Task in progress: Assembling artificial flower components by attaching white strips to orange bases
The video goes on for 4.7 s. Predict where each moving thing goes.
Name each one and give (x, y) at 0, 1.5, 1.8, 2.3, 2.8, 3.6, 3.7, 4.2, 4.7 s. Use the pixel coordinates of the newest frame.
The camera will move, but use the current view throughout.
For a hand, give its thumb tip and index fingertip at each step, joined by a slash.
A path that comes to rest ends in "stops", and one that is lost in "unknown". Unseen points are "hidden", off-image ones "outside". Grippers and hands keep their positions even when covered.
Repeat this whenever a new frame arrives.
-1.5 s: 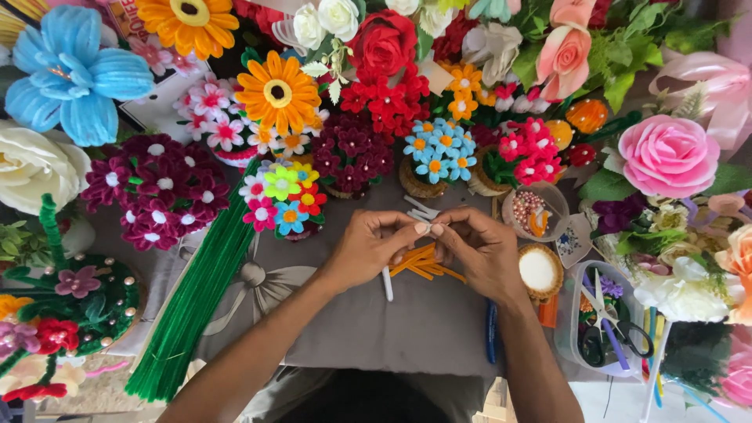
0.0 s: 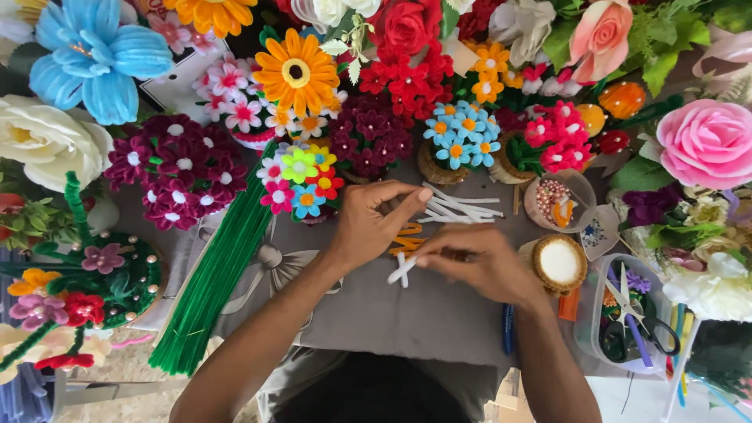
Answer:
left hand: (426, 192)/(431, 190) (435, 202)/(437, 198) (419, 182)/(422, 181) (433, 203)/(436, 201) (439, 218)/(442, 215) (440, 224)/(444, 219) (441, 224)/(444, 221) (442, 215)/(450, 214) (436, 209)/(442, 210)
right hand: (418, 261)/(411, 258) (436, 239)/(437, 233) (444, 229)/(444, 224) (455, 220)/(457, 215) (451, 220)/(451, 205) (450, 221)/(448, 209) (448, 221)/(446, 208) (449, 211)/(447, 204) (448, 211)/(444, 198)

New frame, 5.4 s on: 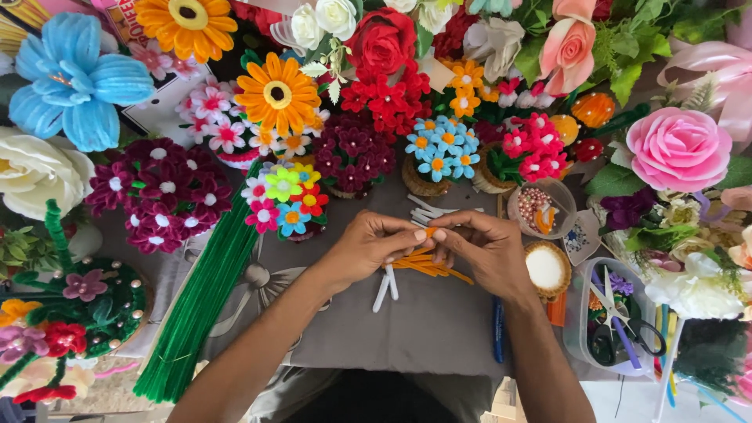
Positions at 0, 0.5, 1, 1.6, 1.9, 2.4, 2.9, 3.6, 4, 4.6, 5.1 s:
orange pipe cleaner piece: (430, 233) (430, 234) (432, 222) (432, 220) (431, 217) (433, 216) (432, 223) (439, 232) (432, 223) (415, 223) (427, 241)
left hand: (423, 237)/(429, 235) (425, 239)/(431, 235) (426, 235)/(432, 222) (421, 232)/(428, 225) (421, 227)/(425, 221) (424, 230)/(424, 221) (422, 235)/(424, 226) (427, 238)/(428, 228) (420, 232)/(420, 223) (414, 222)/(414, 221) (426, 248)/(428, 236)
right hand: (438, 234)/(433, 221) (438, 232)/(434, 228) (451, 220)/(447, 217) (449, 222)/(448, 215) (477, 256)/(483, 247) unknown

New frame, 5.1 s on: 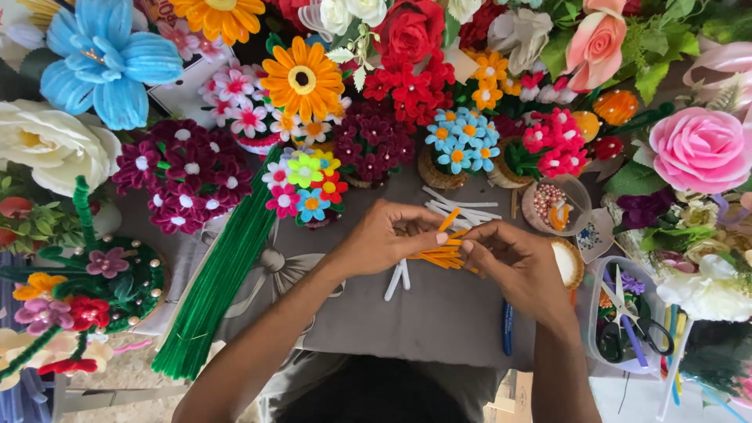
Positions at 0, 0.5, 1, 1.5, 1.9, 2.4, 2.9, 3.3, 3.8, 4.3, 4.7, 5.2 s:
folded white pipe cleaner: (405, 274) (405, 274) (427, 254) (446, 228) (438, 225) (456, 213) (444, 224) (462, 205) (447, 221) (445, 225) (442, 221) (438, 215)
orange pipe cleaner piece: (445, 231) (443, 213) (437, 206) (440, 207) (437, 203) (429, 192) (439, 204) (435, 200) (440, 201) (445, 207) (442, 207) (436, 201)
left hand: (446, 238)/(447, 227) (439, 219)/(438, 210) (438, 216)/(436, 210) (438, 217)/(438, 214) (436, 211)/(432, 216) (431, 201)/(430, 205) (436, 205)/(438, 202) (434, 207)/(433, 205) (439, 211)/(437, 205) (442, 217)/(440, 209) (434, 217)/(435, 211) (432, 210)/(431, 203)
right hand: (467, 247)/(462, 243) (416, 287)/(414, 273) (439, 271)/(436, 264) (448, 242)/(449, 244) (442, 230)/(442, 231) (454, 219)/(455, 218) (451, 212)/(443, 218) (468, 207)/(476, 184) (453, 219)/(453, 211) (450, 220)/(448, 216) (446, 220)/(445, 217) (443, 222)/(442, 220)

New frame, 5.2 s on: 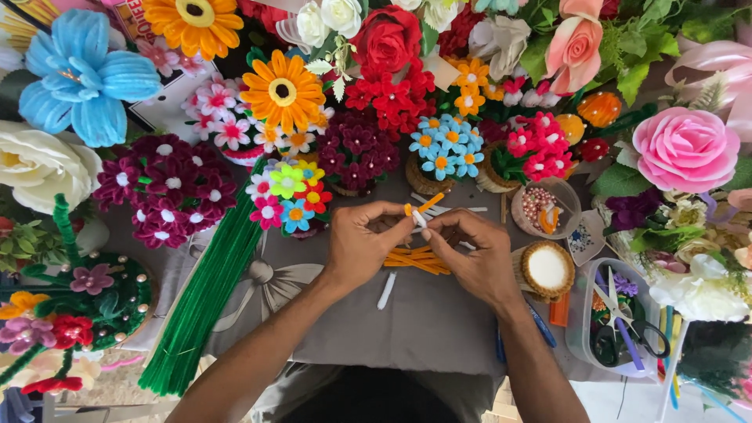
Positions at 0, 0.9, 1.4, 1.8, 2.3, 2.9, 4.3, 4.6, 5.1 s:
folded white pipe cleaner: (422, 223) (450, 206) (447, 207) (453, 205) (426, 219) (421, 227) (401, 234) (394, 236) (397, 230)
orange pipe cleaner piece: (421, 209) (423, 213) (423, 214) (424, 216) (421, 211) (427, 213) (426, 215) (423, 210) (443, 224)
left hand: (417, 218)/(416, 211) (422, 222)/(420, 210) (422, 222)/(419, 212) (423, 222)/(420, 211) (421, 223)/(418, 210) (427, 221)/(421, 207) (417, 221)/(425, 217) (416, 222)/(418, 223) (418, 230)/(422, 234)
right hand: (428, 230)/(427, 228) (451, 213)/(455, 207) (448, 215)/(451, 214) (457, 211)/(460, 209) (430, 225)/(430, 226) (423, 234)/(423, 234) (446, 217)/(446, 225) (438, 228)/(460, 193) (426, 235)/(421, 222)

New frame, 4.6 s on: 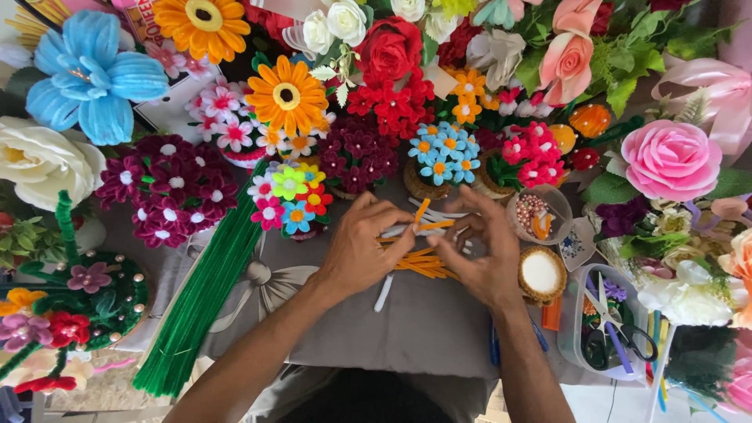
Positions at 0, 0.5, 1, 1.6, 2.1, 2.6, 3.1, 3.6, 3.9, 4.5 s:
orange pipe cleaner piece: (422, 214) (441, 228) (436, 235) hidden hidden hidden hidden (431, 232) (427, 235) (434, 231)
left hand: (415, 225)/(417, 227) (416, 233)/(421, 237) (418, 235)/(425, 240) (416, 228)/(418, 239) (418, 232)/(420, 243) (417, 232)/(419, 244) (417, 232)/(418, 245) (417, 232)/(414, 252) (417, 236)/(414, 247) (421, 239)/(424, 242)
right hand: (436, 232)/(458, 198) (424, 238)/(420, 225) (425, 236)/(421, 226) (428, 233)/(422, 230) (428, 232)/(421, 227) (429, 234)/(421, 232) (430, 234)/(421, 228) (435, 233)/(428, 233) (435, 232)/(427, 232) (445, 228)/(434, 215)

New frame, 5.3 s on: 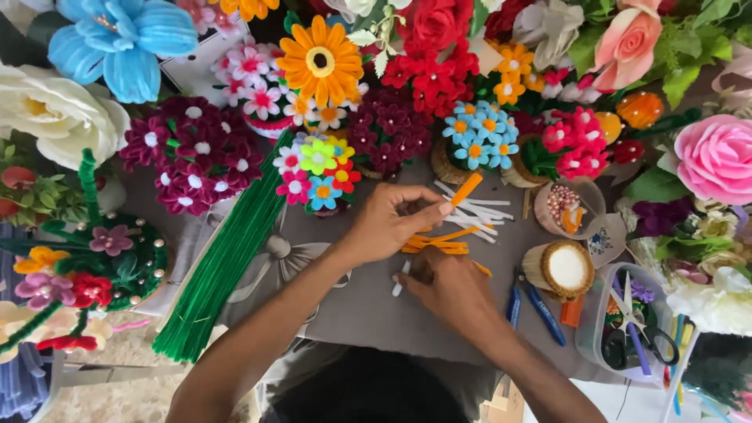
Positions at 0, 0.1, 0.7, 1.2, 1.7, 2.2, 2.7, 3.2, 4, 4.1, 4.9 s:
folded white pipe cleaner: (401, 278) (401, 280) (398, 276) (455, 224) (455, 229) (469, 222) (458, 235) (504, 202) (508, 198) (505, 199) (488, 201)
orange pipe cleaner piece: (465, 189) (466, 187) (467, 188) (468, 186) (459, 188) (445, 170) (450, 175) (460, 171) (472, 195) (469, 195) (461, 197)
left hand: (450, 209)/(452, 208) (451, 209)/(453, 209) (452, 209)/(453, 211) (452, 212)/(455, 209) (455, 213)/(452, 219) (443, 198)/(440, 203) (449, 201)/(445, 205) (447, 194)/(453, 194) (452, 213)/(461, 213) stops
right hand: (402, 281)/(417, 275) (397, 283)/(410, 276) (403, 285)/(409, 282) (453, 225)/(459, 229) (454, 227)/(460, 230) (463, 223)/(465, 222) (461, 223)/(439, 227) (480, 215)/(479, 200) (485, 199)/(485, 194) (483, 201)/(484, 197) (486, 206)/(482, 198)

